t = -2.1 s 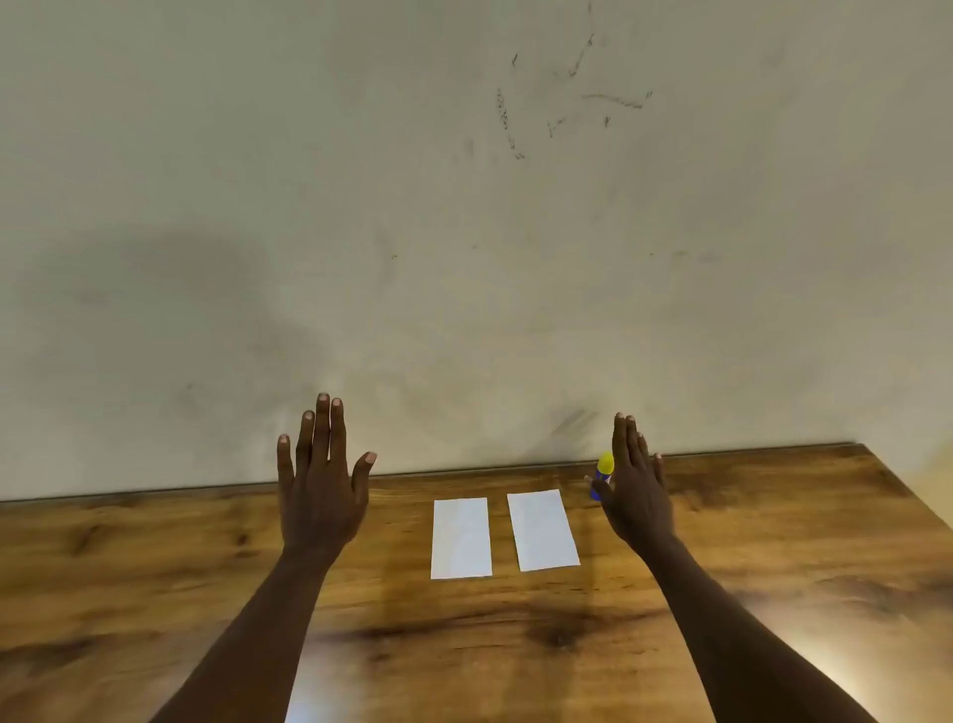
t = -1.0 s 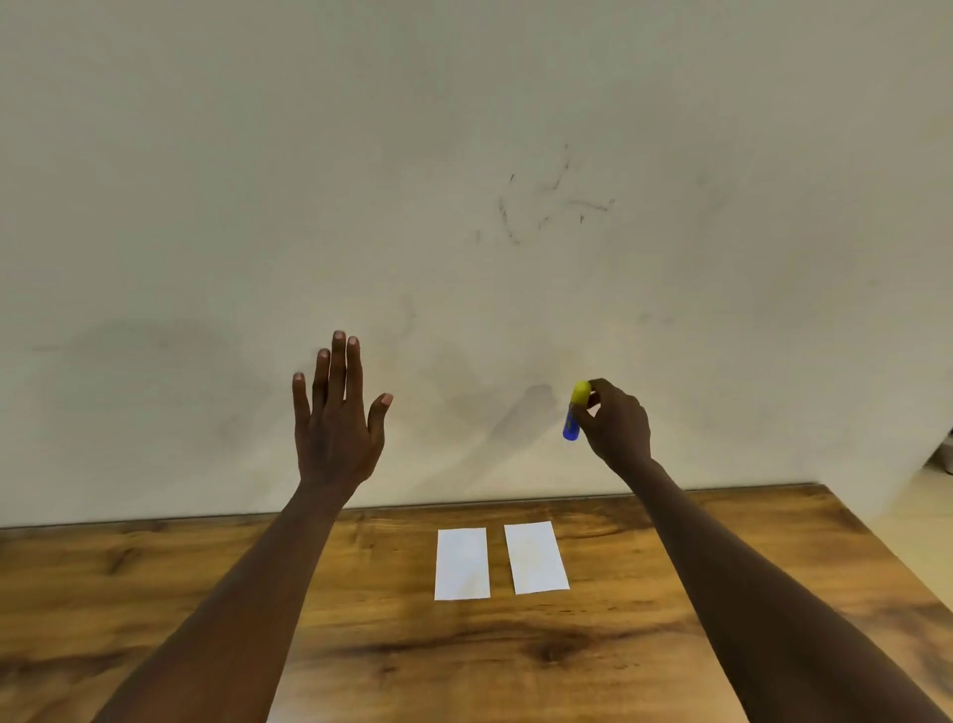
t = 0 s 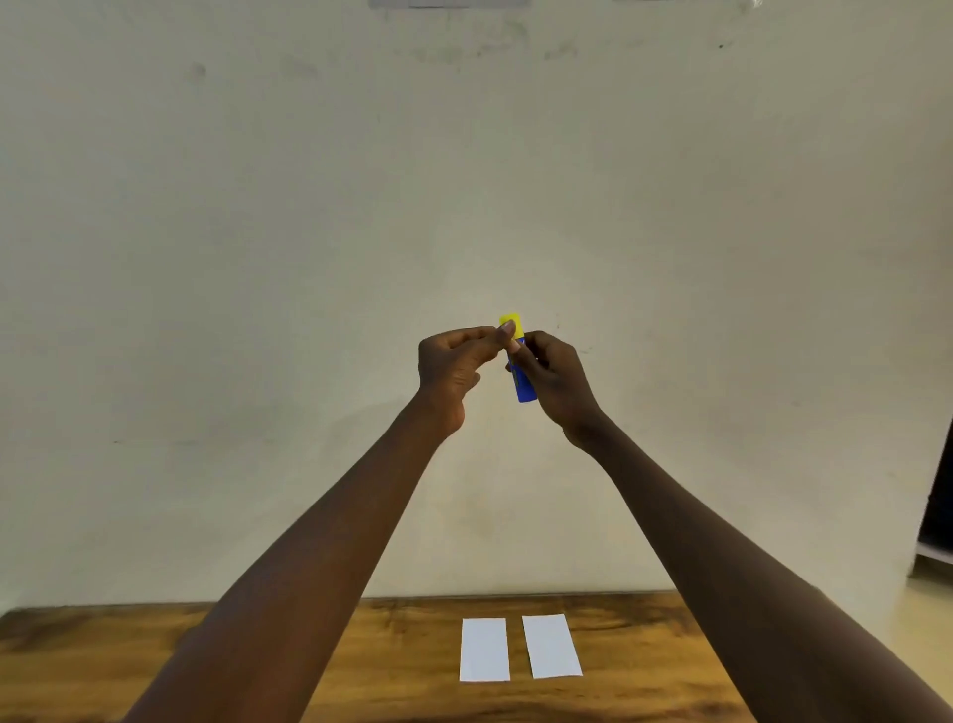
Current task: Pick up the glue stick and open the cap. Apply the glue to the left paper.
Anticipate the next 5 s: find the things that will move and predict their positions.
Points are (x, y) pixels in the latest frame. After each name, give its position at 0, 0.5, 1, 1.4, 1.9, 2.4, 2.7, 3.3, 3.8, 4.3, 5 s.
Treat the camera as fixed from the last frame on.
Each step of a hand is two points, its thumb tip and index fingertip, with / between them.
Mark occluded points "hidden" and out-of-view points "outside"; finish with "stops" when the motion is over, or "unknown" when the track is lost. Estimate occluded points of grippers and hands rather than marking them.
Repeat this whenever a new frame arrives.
blue glue stick: (521, 374) (501, 356) (497, 363) (500, 366) (520, 400) (501, 371) (494, 370) (485, 360) (482, 353) (480, 351) (473, 348)
yellow glue stick cap: (511, 325) (483, 321) (477, 326) (484, 326) (415, 293) (451, 339) (452, 345) (434, 343) (438, 328) (437, 326) (429, 327)
left hand: (511, 325)/(506, 333) (496, 314)/(494, 326) (482, 317)/(487, 326) (481, 313)/(498, 323) (418, 281)/(430, 287) (448, 326)/(469, 333) (490, 344)/(478, 341) (474, 338)/(465, 339) (474, 325)/(474, 327) (472, 323)/(477, 324) (468, 324)/(465, 328)
right hand: (510, 340)/(504, 358) (481, 354)/(490, 343) (483, 354)/(487, 348) (501, 354)/(480, 360) (523, 386)/(500, 400) (503, 361)/(479, 369) (499, 360)/(474, 369) (484, 382)/(492, 364) (492, 362)/(486, 349) (494, 361)/(486, 340) (493, 369)/(484, 344)

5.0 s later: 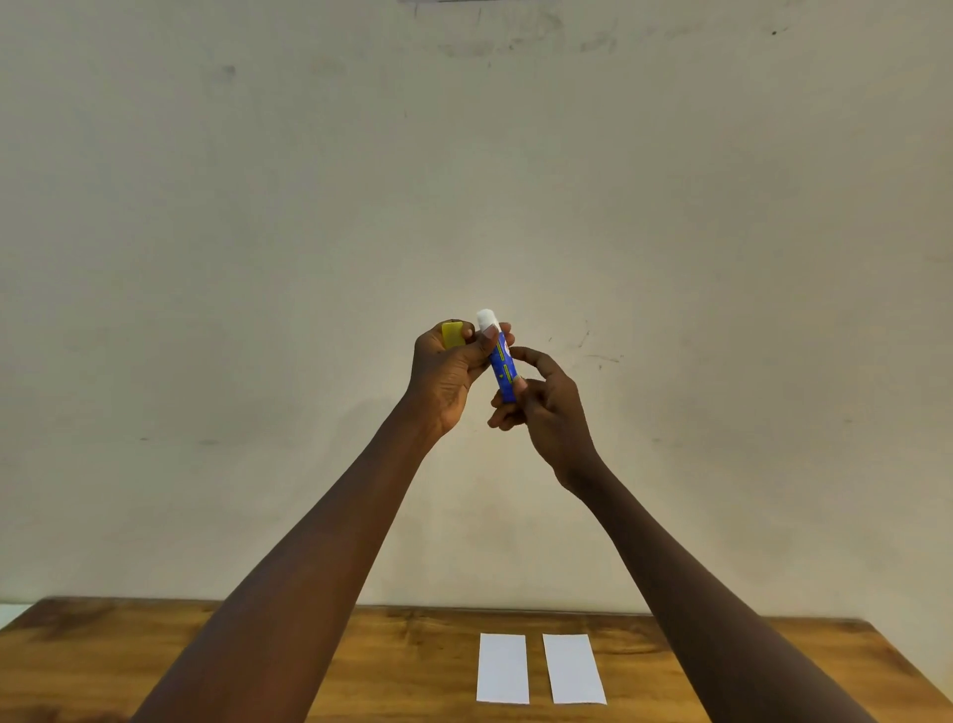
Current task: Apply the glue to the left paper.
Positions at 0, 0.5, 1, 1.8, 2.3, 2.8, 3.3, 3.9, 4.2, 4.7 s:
blue glue stick: (499, 358) (507, 352) (510, 349) (506, 358) (513, 387) (510, 426) (528, 554) (528, 619) (520, 628) (513, 646)
yellow glue stick cap: (453, 334) (461, 331) (461, 328) (459, 335) (470, 360) (473, 407) (473, 555) (483, 651) (480, 659) (475, 689)
small white paper sheet: (502, 668) (502, 668) (502, 668) (502, 668) (502, 668) (502, 668) (502, 668) (504, 666) (508, 670) (507, 692)
left hand: (493, 331)/(490, 335) (500, 328)/(495, 331) (505, 327)/(493, 325) (502, 337)/(479, 343) (508, 362)/(495, 368) (509, 412)/(491, 416) (503, 567)/(491, 563) (494, 681)/(482, 641) (500, 685)/(482, 644) (482, 685)/(470, 674)
right hand: (519, 379)/(510, 352) (516, 382)/(517, 353) (505, 377)/(533, 348) (489, 385)/(517, 341) (507, 409)/(543, 345) (500, 441)/(520, 401) (521, 559)/(517, 546) (522, 620)/(517, 610) (525, 640)/(515, 614) (494, 652)/(504, 632)

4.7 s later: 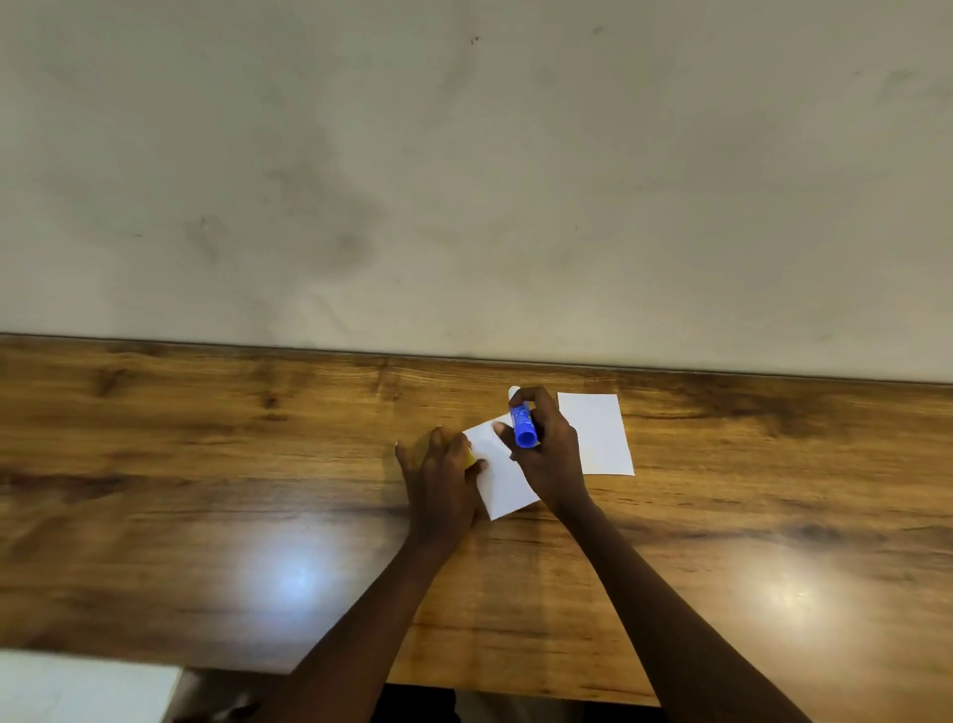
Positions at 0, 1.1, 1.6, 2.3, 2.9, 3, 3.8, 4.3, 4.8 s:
blue glue stick: (521, 419) (477, 425) (470, 429) (504, 407) (511, 399) (512, 399) (501, 430) (495, 429) (503, 417)
yellow glue stick cap: (468, 455) (455, 487) (456, 487) (455, 486) (454, 487) (454, 487) (454, 487) (470, 488) (475, 501)
small white paper sheet: (508, 465) (500, 472) (500, 470) (501, 470) (501, 469) (501, 471) (494, 481) (491, 475) (479, 457)
left hand: (476, 453)/(461, 437) (472, 478)/(454, 456) (473, 477)/(454, 455) (469, 475)/(450, 451) (469, 475)/(449, 452) (469, 475)/(449, 453) (471, 486)/(456, 471) (473, 500)/(467, 477) (485, 510)/(475, 490)
right hand: (493, 424)/(509, 402) (462, 428)/(473, 430) (453, 435)/(465, 437) (488, 413)/(500, 418) (497, 404)/(509, 407) (497, 403)/(510, 406) (479, 467)/(485, 413) (477, 480)/(486, 410) (498, 467)/(495, 398)

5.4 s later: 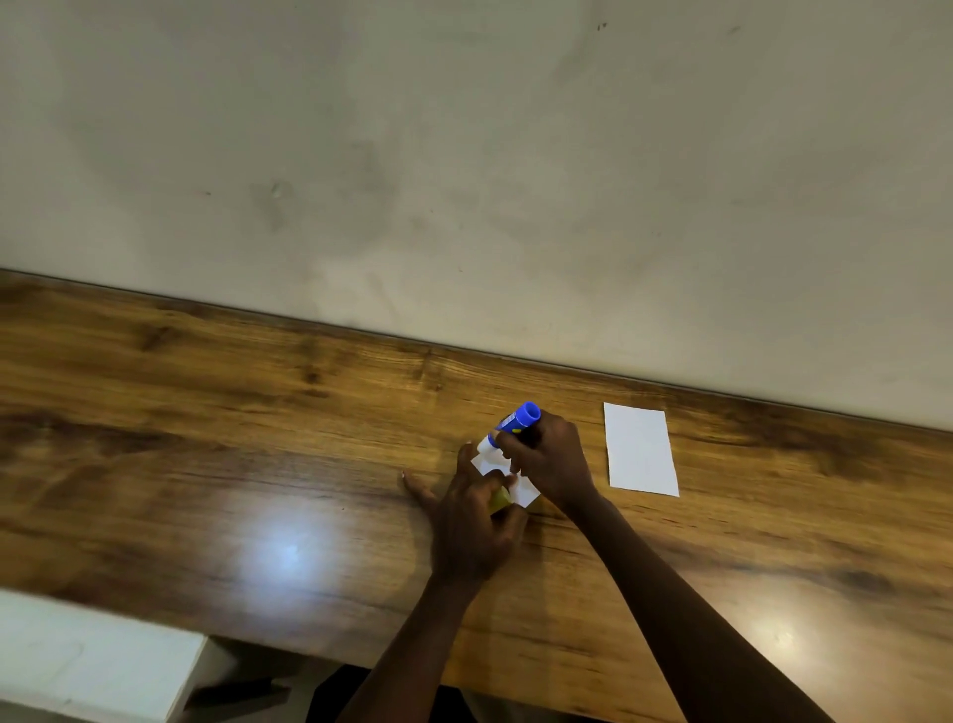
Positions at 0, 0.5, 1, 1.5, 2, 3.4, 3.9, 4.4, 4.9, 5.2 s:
blue glue stick: (509, 426) (513, 426) (504, 435) (516, 428) (538, 406) (550, 430) (536, 426) (527, 429) (501, 440) (511, 433)
small white paper sheet: (524, 458) (527, 459) (525, 459) (525, 461) (524, 460) (517, 458) (530, 487) stops
left hand: (515, 488)/(507, 475) (515, 495)/(513, 470) (521, 487)/(509, 488) (514, 482)/(509, 480) (511, 488)/(504, 485) (513, 495)/(516, 455) (514, 493)/(506, 463) (507, 493)/(501, 469) (506, 494)/(504, 478) (508, 490)/(508, 482)
right hand: (497, 434)/(500, 436) (500, 430)/(505, 432) (488, 442)/(496, 444) (500, 433)/(508, 438) (523, 413)/(529, 422) (525, 476)/(531, 421) (545, 481)/(514, 422) (520, 428)/(513, 432) (490, 440)/(493, 446) (501, 435)/(503, 443)

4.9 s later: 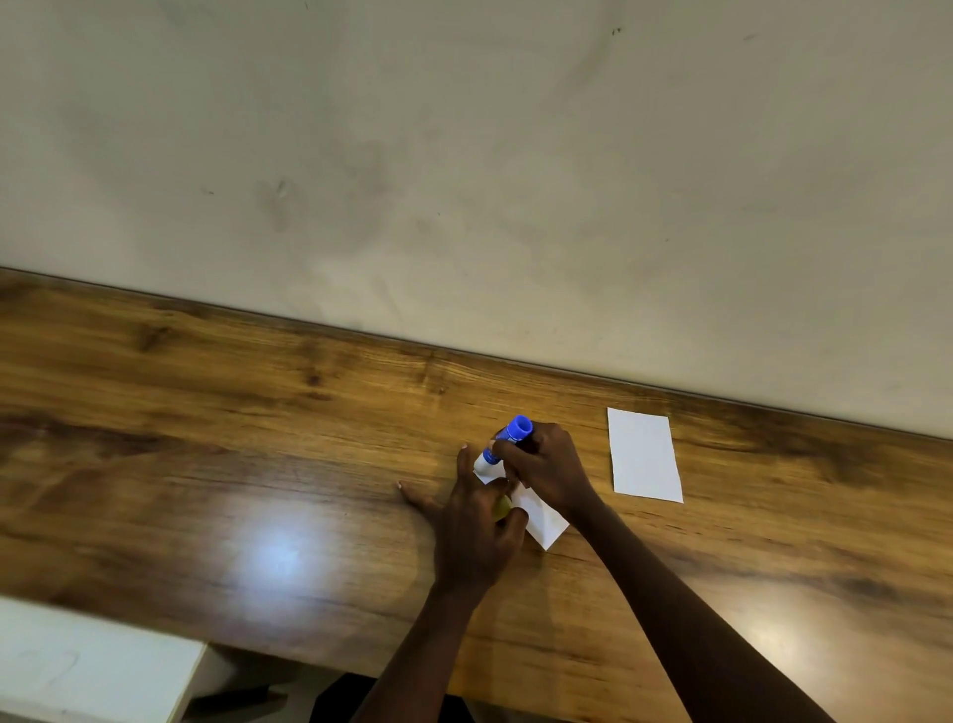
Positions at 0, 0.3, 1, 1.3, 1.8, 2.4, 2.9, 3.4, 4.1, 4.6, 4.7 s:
blue glue stick: (505, 444) (515, 438) (545, 414) (550, 412) (560, 473) (550, 441) (544, 424) (569, 429) (515, 452) (537, 439) (548, 433)
left hand: (510, 500)/(508, 482) (512, 495)/(511, 487) (515, 493)/(502, 470) (515, 493)/(504, 469) (515, 497)/(514, 465) (520, 499)/(514, 462) (516, 502)/(507, 470) (518, 502)/(513, 465) (514, 501)/(510, 476) (517, 501)/(512, 464) (518, 501)/(511, 462)
right hand: (494, 445)/(497, 450) (505, 440)/(507, 447) (537, 416)/(542, 419) (545, 412)/(544, 408) (527, 507)/(542, 455) (546, 493)/(525, 437) (562, 472)/(525, 421) (550, 436)/(548, 411) (505, 454)/(508, 451) (528, 444)/(532, 438) (537, 437)/(542, 431)

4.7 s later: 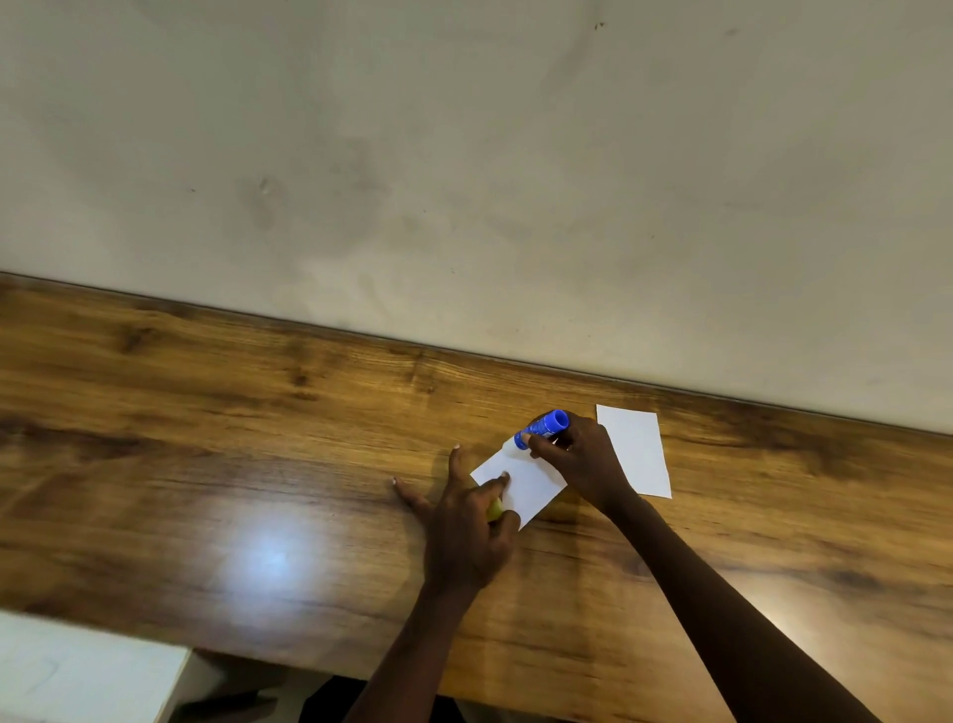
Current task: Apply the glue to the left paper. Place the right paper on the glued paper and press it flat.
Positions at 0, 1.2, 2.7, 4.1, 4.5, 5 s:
blue glue stick: (538, 431) (581, 399) (550, 447) (640, 501) (617, 484) (730, 449)
yellow glue stick cap: (494, 510) (494, 510) (488, 502) (499, 490) (540, 450) (673, 436)
small white paper sheet: (526, 477) (527, 474) (533, 481) (543, 500) (563, 505) (563, 505)
left hand: (507, 499)/(500, 461) (509, 499)/(498, 464) (505, 497)/(499, 456) (517, 479)/(502, 439) (569, 439)/(564, 437) (707, 449)/(685, 428)
right hand: (526, 435)/(532, 429) (570, 402)/(574, 398) (528, 497)/(529, 433) (633, 493)/(641, 462) (603, 499)/(623, 467) (718, 464)/(722, 429)

